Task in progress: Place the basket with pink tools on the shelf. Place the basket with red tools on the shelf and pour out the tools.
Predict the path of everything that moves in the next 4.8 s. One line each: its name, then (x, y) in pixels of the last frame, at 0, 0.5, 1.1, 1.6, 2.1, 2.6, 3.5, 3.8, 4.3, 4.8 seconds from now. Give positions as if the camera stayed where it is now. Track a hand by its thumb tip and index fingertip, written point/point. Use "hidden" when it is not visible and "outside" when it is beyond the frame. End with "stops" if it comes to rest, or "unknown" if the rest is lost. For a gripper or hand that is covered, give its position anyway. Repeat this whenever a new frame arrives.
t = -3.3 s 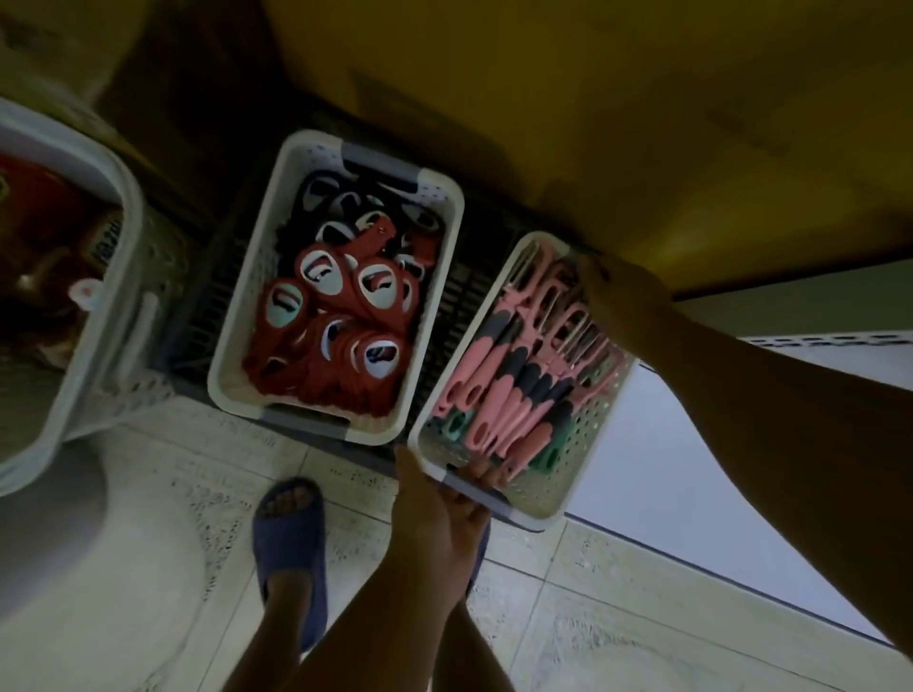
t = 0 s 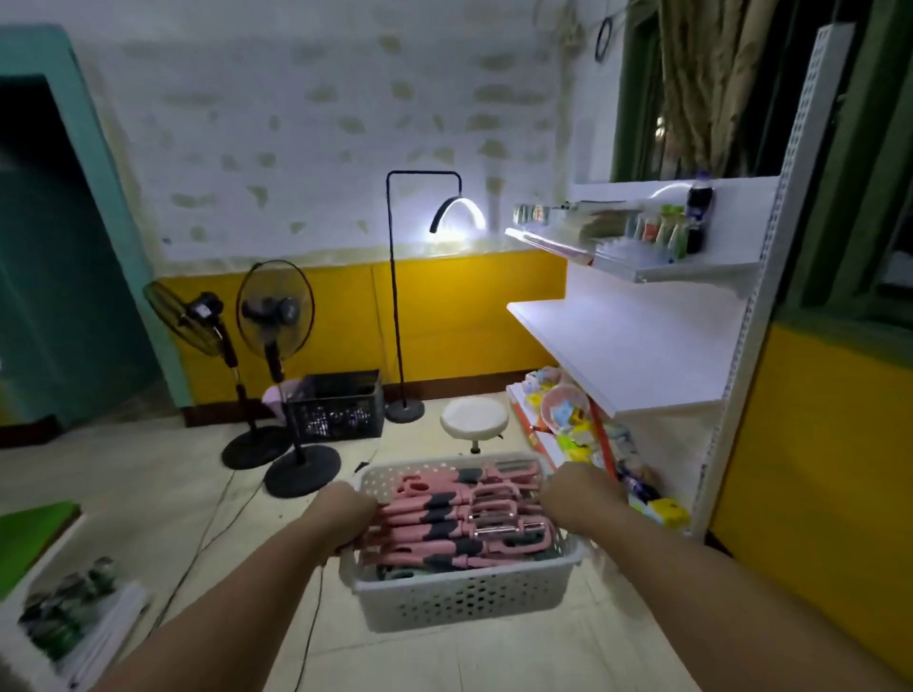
white basket of pink peelers: (459, 539) (466, 409) (444, 341) (480, 320) (514, 300) (533, 291) hidden hidden hidden hidden
left hand: (368, 504)/(371, 515) (414, 392)/(416, 399) (411, 336)/(411, 338) (454, 317)/(458, 318) (496, 309)/(497, 303) (521, 293)/(522, 295) (551, 306)/(563, 310) (512, 302)/(529, 309) (438, 340)/(458, 346) (429, 444)/(465, 511)
right hand: (559, 481)/(559, 493) (518, 378)/(520, 387) (477, 325)/(481, 333) (507, 301)/(515, 315) (537, 292)/(547, 295) (535, 304)/(539, 308) (535, 325)/(550, 329) (496, 326)/(511, 329) (420, 376)/(418, 384) (426, 498)/(413, 532)

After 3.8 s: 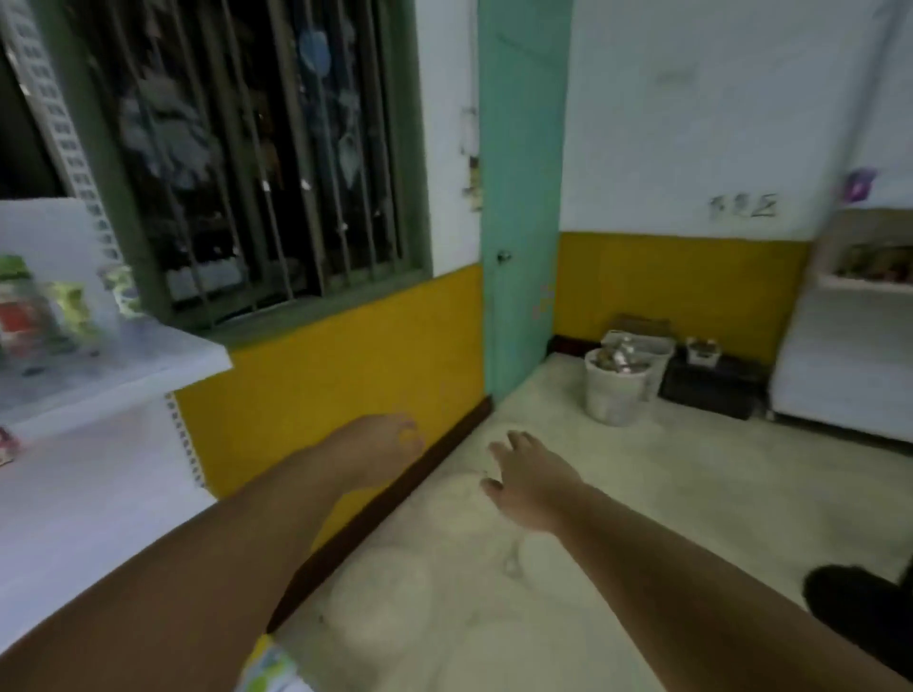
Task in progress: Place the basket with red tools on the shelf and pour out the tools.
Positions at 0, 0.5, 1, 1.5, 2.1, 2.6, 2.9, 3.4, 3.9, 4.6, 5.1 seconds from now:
white perforated basket for bottle openers: (702, 351) (702, 351) (702, 351) (702, 351) (702, 351) (702, 351) (702, 351) (702, 351) (702, 351) (702, 350) (689, 323)
pile of colored bottle openers: hidden hidden hidden (702, 349) (702, 349) (702, 349) (702, 349) (702, 349) (702, 349) (701, 349) (690, 323)
left hand: (427, 433)/(420, 421) (685, 350)/(669, 330) (734, 268)/(720, 273) (749, 225)/(741, 225) (732, 226)/(727, 224) (741, 220)/(736, 219) (724, 226)/(718, 225) unknown
right hand: (481, 466)/(489, 428) (703, 409)/(713, 381) (727, 313)/(738, 294) (760, 263)/(769, 249) (737, 254)/(742, 245) (753, 246)/(755, 236) (731, 251)/(730, 243) unknown

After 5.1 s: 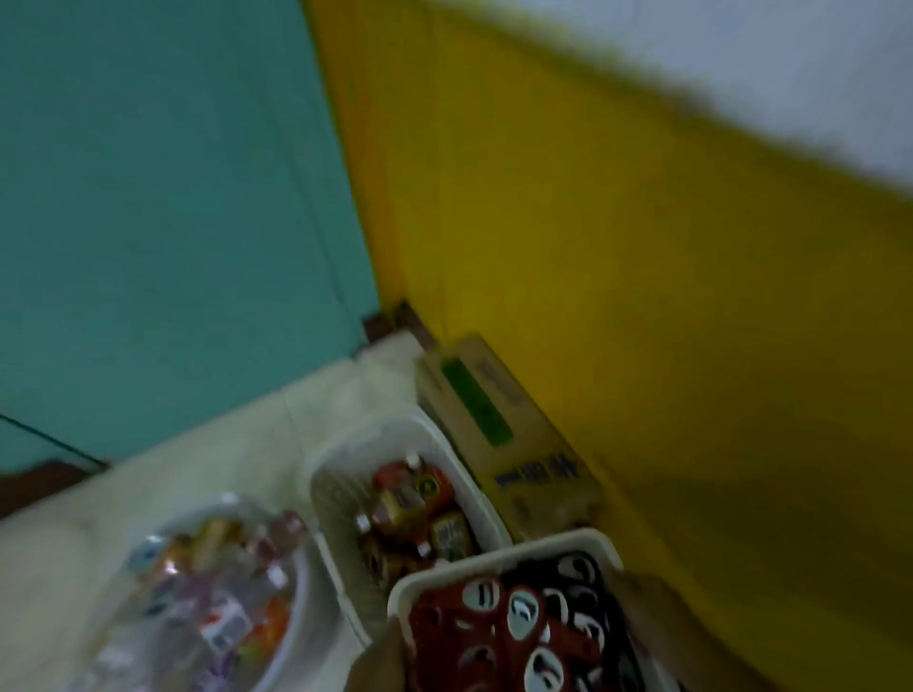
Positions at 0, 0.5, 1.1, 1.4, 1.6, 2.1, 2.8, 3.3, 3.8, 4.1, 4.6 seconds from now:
white perforated basket for bottle openers: (516, 625) outside hidden hidden hidden hidden hidden hidden hidden hidden hidden
pile of colored bottle openers: (516, 632) outside hidden hidden hidden hidden hidden hidden hidden hidden hidden

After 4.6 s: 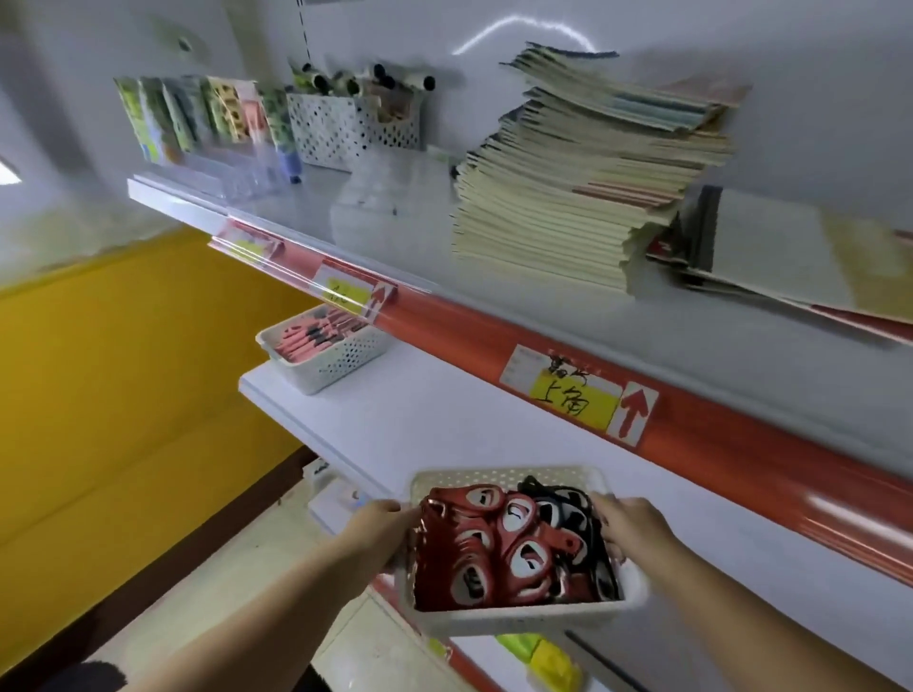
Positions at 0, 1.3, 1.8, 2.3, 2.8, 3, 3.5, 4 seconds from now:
white perforated basket for bottle openers: (516, 551) (507, 514) (505, 513) (515, 505) (545, 440) (554, 433) (556, 431) (544, 431)
pile of colored bottle openers: (514, 546) (508, 493) (508, 496) (518, 488) hidden hidden hidden hidden
left hand: (423, 508)/(419, 529) (456, 446)/(469, 466) (460, 445)/(473, 461) (467, 445)/(476, 457) (493, 407)/(496, 419) (485, 412)/(486, 434) (491, 448)/(505, 430) (481, 420)/(486, 421)
right hand: (596, 494)/(607, 526) (617, 526)/(591, 539) (563, 555)/(541, 544) (527, 580)/(558, 531) (572, 460)/(578, 464) (622, 444)/(592, 469) (588, 501)/(590, 490) (588, 474)/(592, 472)

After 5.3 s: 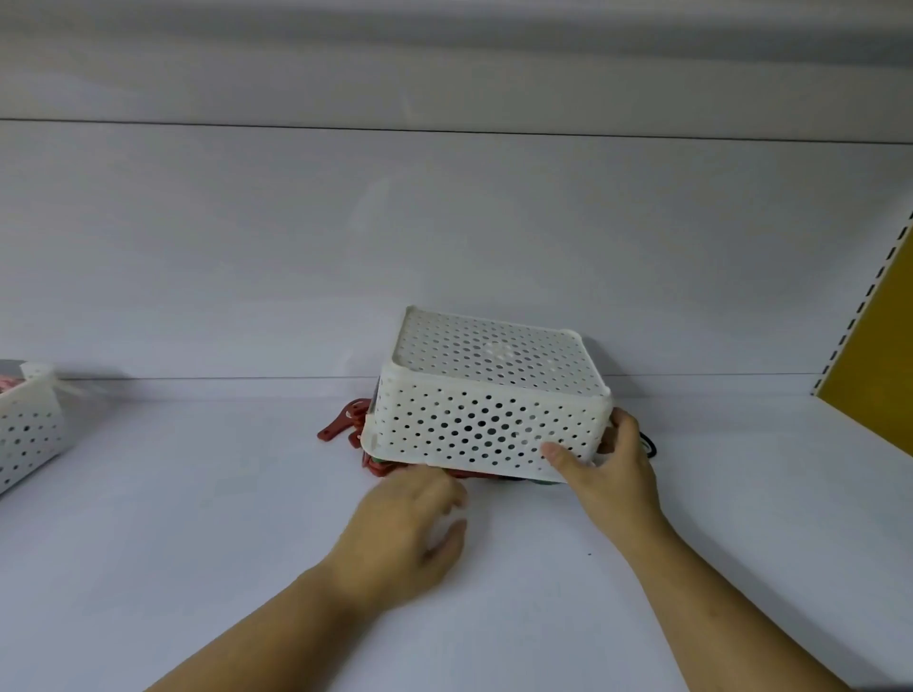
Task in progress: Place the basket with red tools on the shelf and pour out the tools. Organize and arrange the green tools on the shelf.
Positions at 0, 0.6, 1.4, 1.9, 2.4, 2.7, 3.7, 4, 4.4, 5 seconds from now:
white basket of pink peelers: (26, 421) (26, 421) (26, 421) (26, 421) (26, 421) (26, 421) (26, 421) (26, 421) outside (4, 376)
white perforated basket for bottle openers: (488, 397) (475, 385) (504, 377) (576, 328) (599, 308) (581, 293) (277, 343) (132, 452) (115, 462) (110, 436)
left hand: (457, 516)/(461, 503) (491, 547)/(505, 506) (540, 565)/(555, 500) (536, 556)/(547, 503) (540, 564)/(559, 488) (534, 561)/(558, 487) (263, 488)/(278, 449) (3, 562)/(19, 587) outside outside/(28, 481)
right hand: (540, 446)/(588, 407) (529, 426)/(557, 407) (567, 413)/(593, 401) (640, 394)/(638, 398) (670, 391)/(656, 396) (670, 382)/(640, 381) (320, 415)/(271, 438) (156, 543)/(139, 599) (7, 562)/(101, 445) (185, 563)/(197, 498)

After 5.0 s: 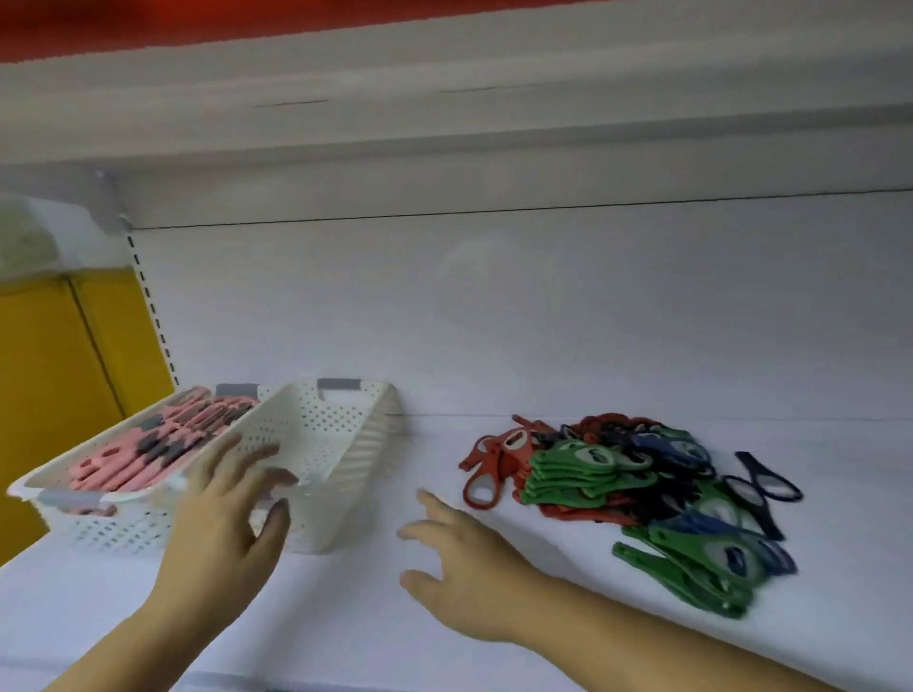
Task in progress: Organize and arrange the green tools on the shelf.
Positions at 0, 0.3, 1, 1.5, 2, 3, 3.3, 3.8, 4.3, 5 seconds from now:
green bottle opener: hidden hidden (726, 527) (760, 511) (697, 496) (620, 496) (623, 494) (703, 516) (693, 519) (619, 499)
small stack of green bottle openers: (685, 574) (685, 574) (685, 574) (685, 574) (685, 574) (670, 548) (670, 530) (680, 562) (676, 561) (604, 529)
left hand: (283, 492)/(293, 486) (531, 582)/(558, 598) (584, 508)/(549, 446) (579, 501)/(577, 451) (702, 506)/(690, 463) (625, 501)/(643, 493) (626, 486)/(655, 510) (753, 533)/(743, 550) (706, 541)/(758, 558) (662, 511)/(649, 486)
right hand: (402, 561)/(397, 510) (667, 543)/(655, 540) (725, 543)/(732, 486) (746, 525)/(774, 506) (694, 509)/(689, 455) (711, 544)/(689, 540) (717, 511)/(698, 514) (716, 531)/(689, 525) (700, 521)/(684, 502) (705, 623)/(677, 589)

